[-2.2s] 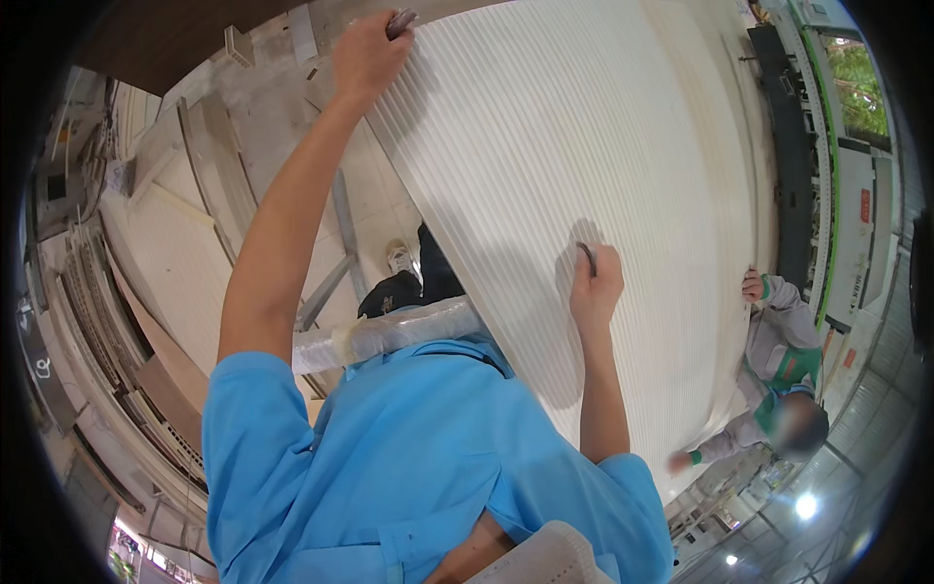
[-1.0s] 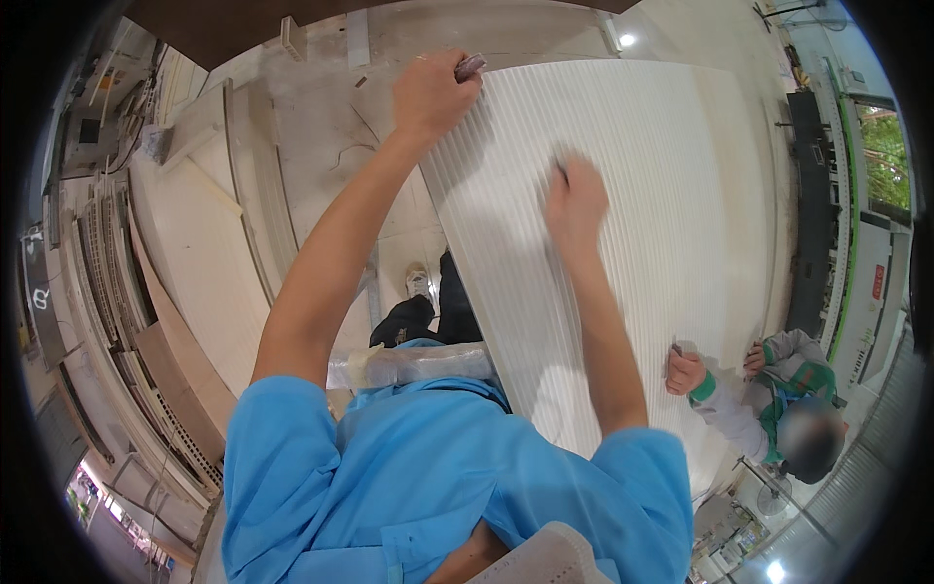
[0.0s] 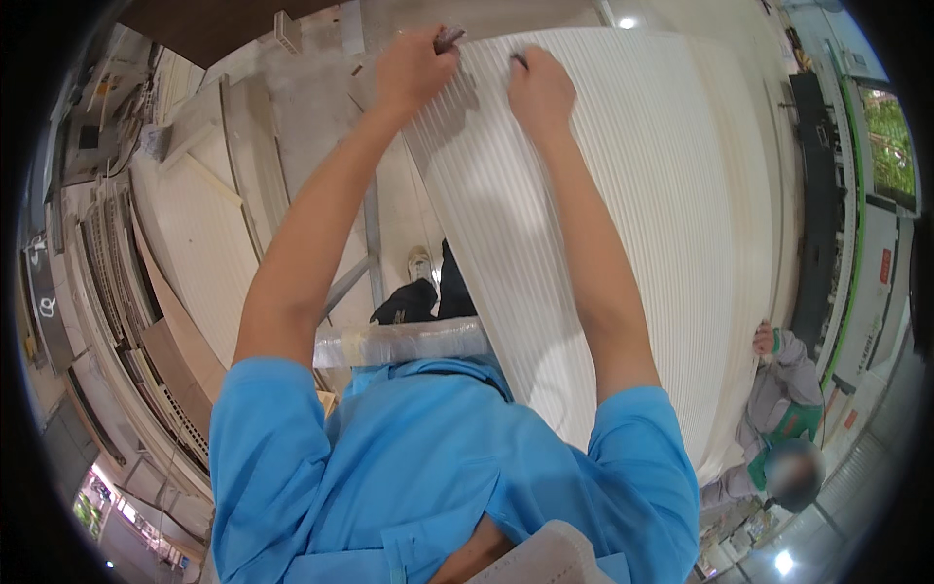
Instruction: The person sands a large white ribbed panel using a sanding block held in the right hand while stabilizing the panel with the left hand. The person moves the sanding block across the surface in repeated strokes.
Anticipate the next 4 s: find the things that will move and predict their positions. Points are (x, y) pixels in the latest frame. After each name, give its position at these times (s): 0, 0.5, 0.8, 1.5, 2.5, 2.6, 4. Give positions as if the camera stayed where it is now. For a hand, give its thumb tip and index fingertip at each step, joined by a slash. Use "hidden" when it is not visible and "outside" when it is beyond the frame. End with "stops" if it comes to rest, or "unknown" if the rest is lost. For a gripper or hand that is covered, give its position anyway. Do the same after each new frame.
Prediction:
folded dark sandpaper block: (520, 60) (603, 277) (538, 116) (480, 212) (611, 338) (612, 348) (560, 220)
folded purple-brown sandpaper: (448, 38) (448, 45) (421, 39) (323, 73) (454, 54) (455, 53) (413, 60)
left hand: (450, 48)/(445, 40) (457, 50)/(450, 47) (428, 45)/(419, 36) (325, 85)/(326, 77) (457, 60)/(451, 53) (458, 59)/(453, 53) (415, 68)/(410, 60)
right hand: (517, 65)/(522, 67) (596, 274)/(599, 271) (532, 116)/(538, 115) (470, 211)/(474, 205) (600, 309)/(603, 301) (604, 327)/(607, 318) (556, 223)/(561, 208)

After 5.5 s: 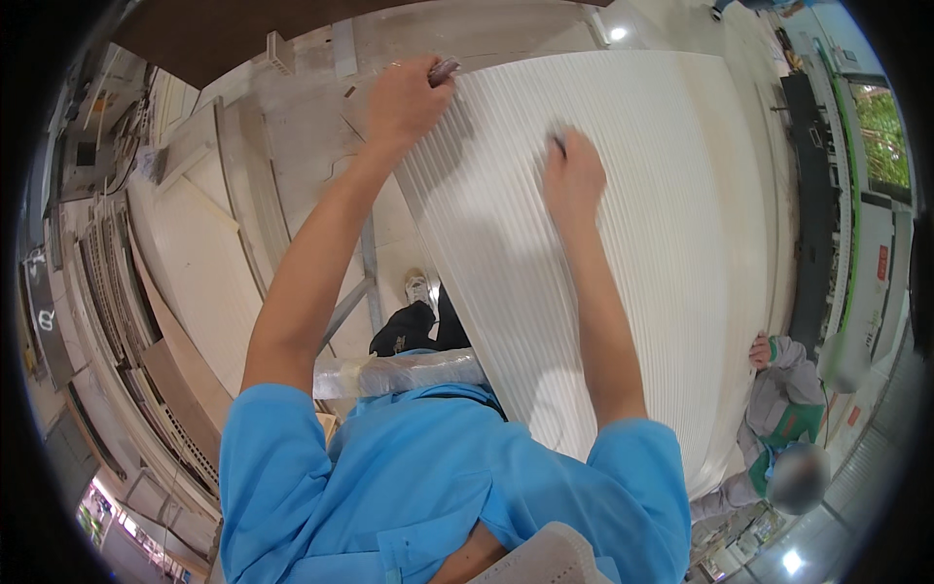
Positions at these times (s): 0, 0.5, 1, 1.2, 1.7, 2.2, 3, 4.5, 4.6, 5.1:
folded dark sandpaper block: (559, 143) (599, 288) (533, 145) (598, 322) (612, 291) (540, 97) (568, 161) (608, 342) (601, 318) (552, 135)
folded purple-brown sandpaper: (442, 70) (432, 63) (424, 97) (440, 98) (457, 85) (441, 79) (443, 78) (496, 97) (494, 102) (483, 80)
left hand: (448, 80)/(441, 72) (437, 69)/(429, 65) (427, 105)/(419, 93) (442, 104)/(436, 92) (466, 89)/(457, 83) (444, 86)/(434, 80) (450, 83)/(443, 76) (501, 106)/(490, 91) (497, 109)/(485, 95) (483, 91)/(475, 81)
right hand: (554, 145)/(557, 144) (592, 271)/(592, 258) (536, 157)/(536, 154) (593, 313)/(594, 307) (607, 284)/(612, 281) (542, 112)/(543, 105) (566, 164)/(568, 154) (602, 333)/(608, 328) (593, 310)/(599, 304) (548, 139)/(554, 134)

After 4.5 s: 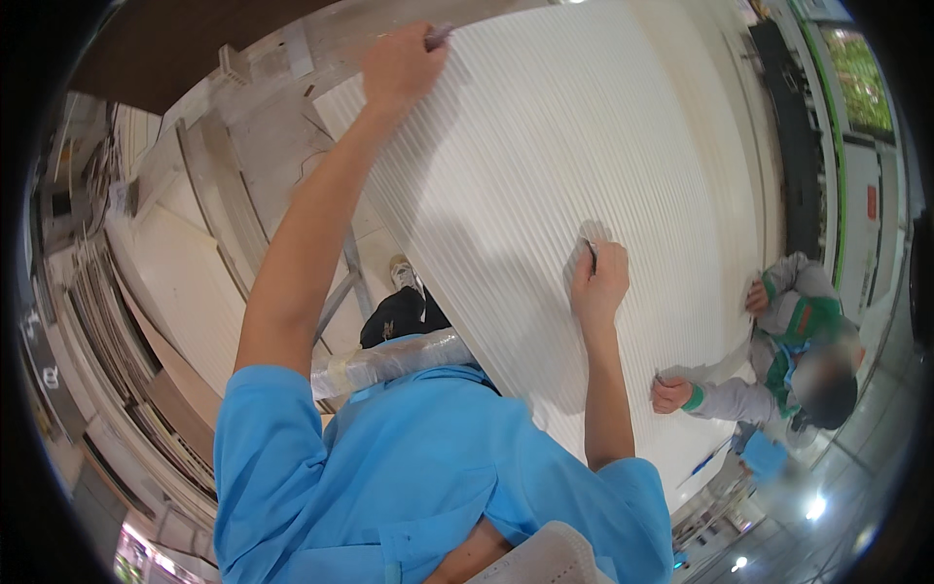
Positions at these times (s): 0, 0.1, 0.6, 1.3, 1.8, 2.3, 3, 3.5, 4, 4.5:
folded dark sandpaper block: (591, 255) (578, 229) (498, 64) (578, 172) (581, 181) (609, 247) (485, 25) (477, 15) (610, 247) (607, 232)
folded purple-brown sandpaper: (438, 38) (437, 41) (425, 27) (441, 14) (464, 33) (468, 58) (437, 23) (444, 19) (462, 38) (470, 46)
left hand: (444, 43)/(432, 35) (439, 46)/(428, 37) (426, 35)/(418, 30) (448, 18)/(440, 9) (471, 36)/(473, 23) (475, 62)/(476, 44) (439, 24)/(436, 13) (452, 25)/(457, 11) (470, 41)/(479, 28) (478, 50)/(482, 36)
right hand: (584, 247)/(588, 240) (568, 223)/(573, 215) (494, 68)/(500, 64) (571, 171)/(575, 161) (582, 189)/(585, 183) (603, 241)/(607, 238) (487, 34)/(488, 31) (487, 28)/(488, 25) (606, 248)/(611, 243) (602, 227)/(606, 225)

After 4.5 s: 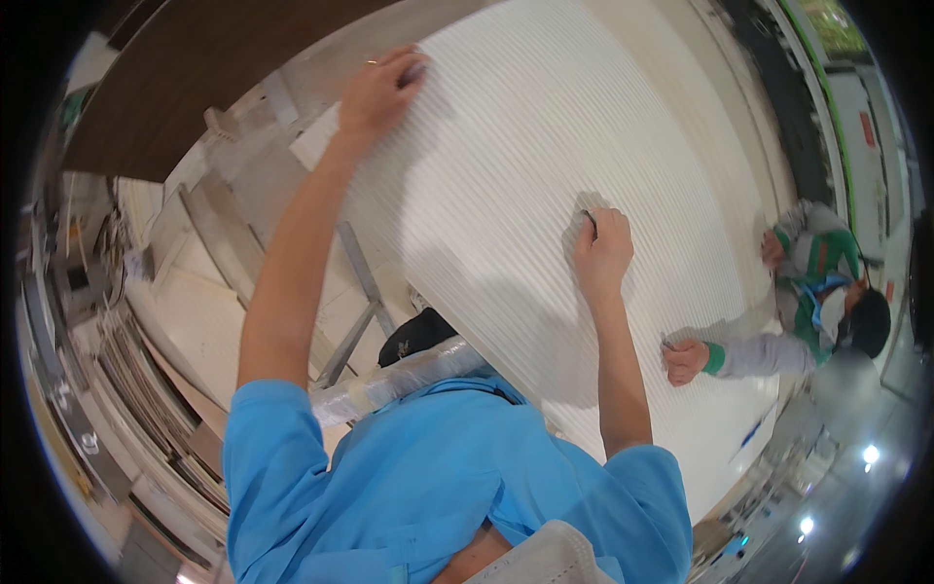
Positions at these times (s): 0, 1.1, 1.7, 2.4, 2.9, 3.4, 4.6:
folded dark sandpaper block: (590, 222) (438, 48) (607, 224) (535, 146) (466, 73) (450, 46) (611, 221)
folded purple-brown sandpaper: (412, 72) (403, 62) (407, 59) (400, 67) (378, 60) (383, 47) (405, 66)
left hand: (419, 74)/(421, 59) (407, 64)/(417, 43) (415, 61)/(422, 44) (406, 68)/(409, 48) (388, 63)/(387, 51) (393, 47)/(390, 38) (414, 67)/(423, 44)
right hand: (583, 218)/(586, 215) (450, 57)/(450, 54) (602, 223)/(604, 218) (533, 149)/(536, 144) (467, 80)/(468, 74) (457, 59)/(459, 55) (606, 220)/(609, 213)

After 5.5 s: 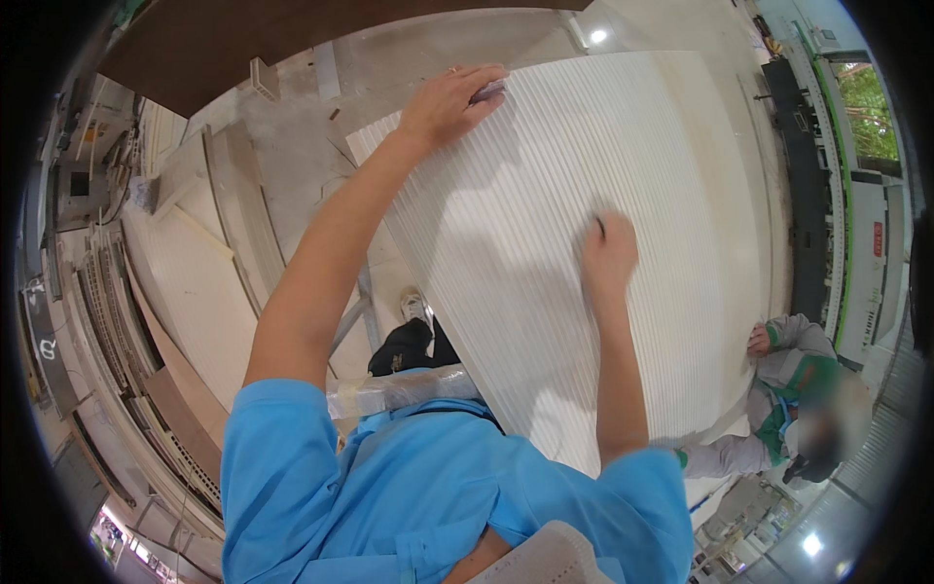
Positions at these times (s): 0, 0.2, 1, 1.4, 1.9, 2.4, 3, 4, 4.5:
folded dark sandpaper block: (598, 225) (605, 215) (637, 270) (587, 158) (610, 226) (585, 174) (633, 269) (569, 137) (625, 278)
folded purple-brown sandpaper: (487, 92) (507, 103) (516, 98) (511, 90) (503, 85) (506, 99) (511, 98) (507, 117) (513, 108)
left hand: (498, 103)/(501, 80) (515, 106)/(522, 86) (523, 102)/(535, 84) (523, 97)/(526, 76) (516, 92)/(515, 72) (514, 104)/(527, 82) (519, 102)/(530, 82) (516, 122)/(515, 101) (520, 111)/(528, 91)
right hand: (593, 224)/(595, 212) (599, 213)/(600, 205) (629, 268)/(633, 264) (584, 160)/(589, 156) (600, 211)/(602, 202) (589, 183)/(590, 180) (630, 264)/(633, 260) (577, 161)/(580, 154) (621, 272)/(625, 266)

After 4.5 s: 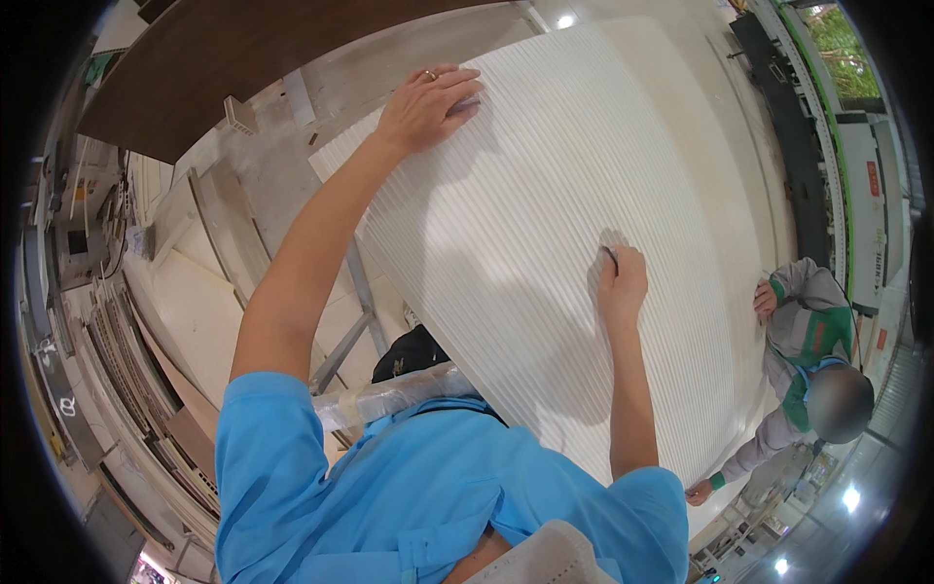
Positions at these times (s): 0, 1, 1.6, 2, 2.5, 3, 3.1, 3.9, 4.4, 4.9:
folded dark sandpaper block: (610, 258) (492, 47) (511, 76) (620, 259) (586, 300) (620, 232) (612, 224) (516, 70) (590, 173) (590, 196)
folded purple-brown sandpaper: (464, 105) (457, 69) (451, 69) (464, 88) (555, 277) (516, 140) (472, 82) (453, 62) (460, 61) (477, 91)
left hand: (471, 107)/(476, 85) (470, 70)/(463, 58) (464, 73)/(455, 70) (486, 97)/(474, 90) (569, 300)/(564, 291) (529, 156)/(526, 150) (485, 94)/(477, 86) (461, 67)/(453, 66) (466, 69)/(458, 65) (474, 96)/(491, 77)
right hand: (604, 253)/(608, 246) (491, 55)/(495, 52) (520, 90)/(522, 87) (613, 251)/(618, 247) (600, 292)/(610, 277) (614, 233)/(616, 228) (608, 224)/(612, 219) (514, 77)/(521, 77) (577, 167)/(582, 161) (586, 197)/(589, 191)

